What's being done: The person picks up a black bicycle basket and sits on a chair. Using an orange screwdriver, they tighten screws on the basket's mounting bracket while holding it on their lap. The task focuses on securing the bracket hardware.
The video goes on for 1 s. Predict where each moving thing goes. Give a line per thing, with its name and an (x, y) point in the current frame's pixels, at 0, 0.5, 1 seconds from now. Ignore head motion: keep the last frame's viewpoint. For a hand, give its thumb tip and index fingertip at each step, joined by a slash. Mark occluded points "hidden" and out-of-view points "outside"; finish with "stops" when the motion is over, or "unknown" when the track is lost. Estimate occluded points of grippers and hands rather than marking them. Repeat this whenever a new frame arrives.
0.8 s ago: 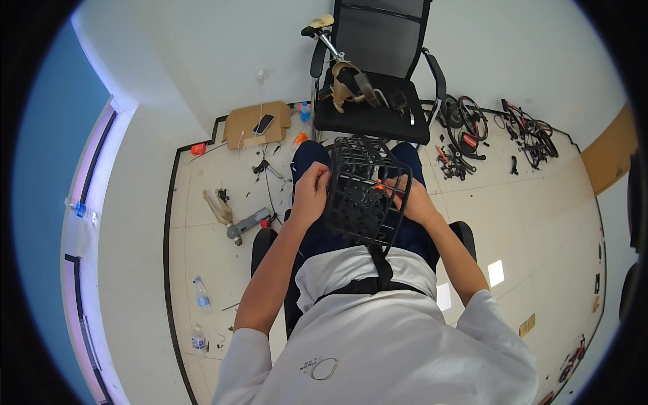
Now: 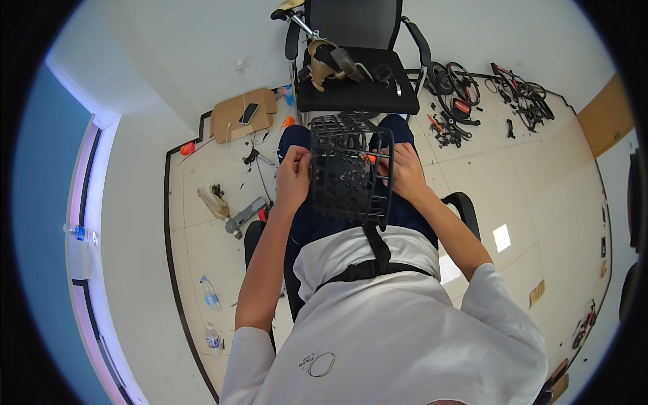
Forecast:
right hand: (381, 165)/(378, 156) (372, 174)/(370, 169) (378, 168)/(372, 167)

